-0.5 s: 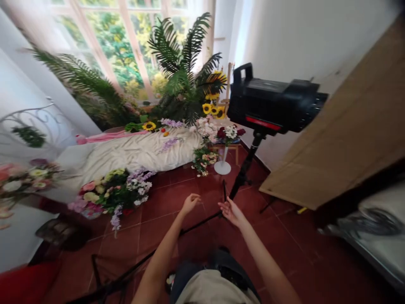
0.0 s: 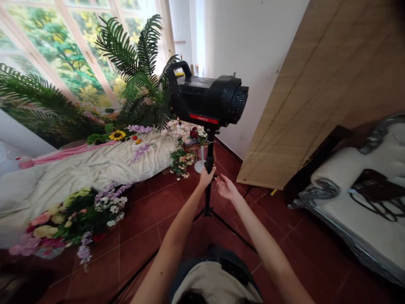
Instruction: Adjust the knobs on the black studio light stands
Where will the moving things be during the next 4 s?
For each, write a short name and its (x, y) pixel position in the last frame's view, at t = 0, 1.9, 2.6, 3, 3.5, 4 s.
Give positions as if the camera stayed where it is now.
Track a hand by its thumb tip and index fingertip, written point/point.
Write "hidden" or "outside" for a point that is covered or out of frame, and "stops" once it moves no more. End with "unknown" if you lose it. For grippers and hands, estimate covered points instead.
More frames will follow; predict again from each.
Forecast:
black stand with ZHEYU studio light: (209, 159) (211, 158) (210, 147) (211, 131) (211, 120) (208, 124)
left hand: (216, 168)/(213, 165) (218, 168)/(215, 164) (214, 164)/(212, 165) stops
right hand: (221, 176)/(218, 177) (212, 173)/(214, 158) (204, 154)/(208, 151) (203, 136)/(206, 131) (201, 120)/(203, 114) (221, 169)/(220, 178)

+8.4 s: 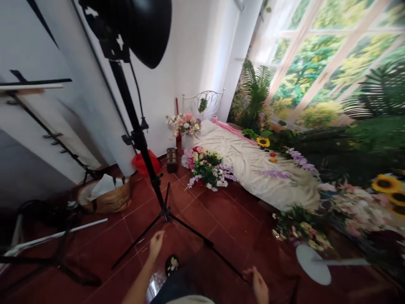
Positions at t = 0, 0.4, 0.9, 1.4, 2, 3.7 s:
black stand with dome reflector lamp: (140, 142) (144, 143) (150, 144) (150, 146) (148, 146) (144, 142)
right hand: (255, 268)/(250, 273) (183, 222)/(183, 231) (158, 169)/(157, 182) (153, 172)/(154, 178) unknown

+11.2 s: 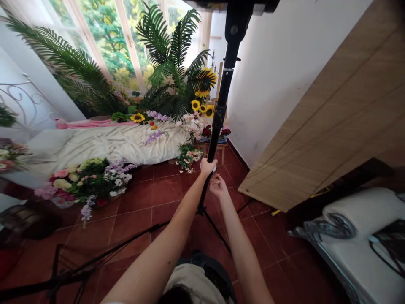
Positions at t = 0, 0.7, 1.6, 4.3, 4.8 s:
black stand with ZHEYU studio light: (218, 121) (216, 124) (216, 124) (212, 152) (212, 154)
right hand: (216, 176)/(218, 175) (216, 176)/(216, 173) (215, 183)/(218, 181) (203, 165)/(203, 163) (215, 178)/(217, 175)

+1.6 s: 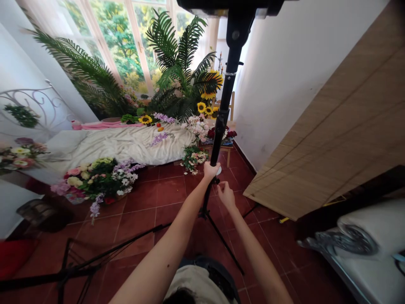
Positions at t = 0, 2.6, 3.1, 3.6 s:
black stand with ZHEYU studio light: (220, 127) (215, 156) stops
right hand: (218, 187)/(220, 185) (205, 169)/(206, 167) (217, 182)/(220, 180) unknown

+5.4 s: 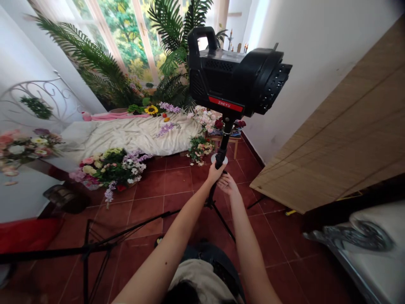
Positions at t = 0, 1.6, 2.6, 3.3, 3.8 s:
black stand with dome reflector lamp: (85, 249) (85, 249) outside outside outside
right hand: (224, 172)/(229, 180) (86, 202)/(90, 203) outside outside outside

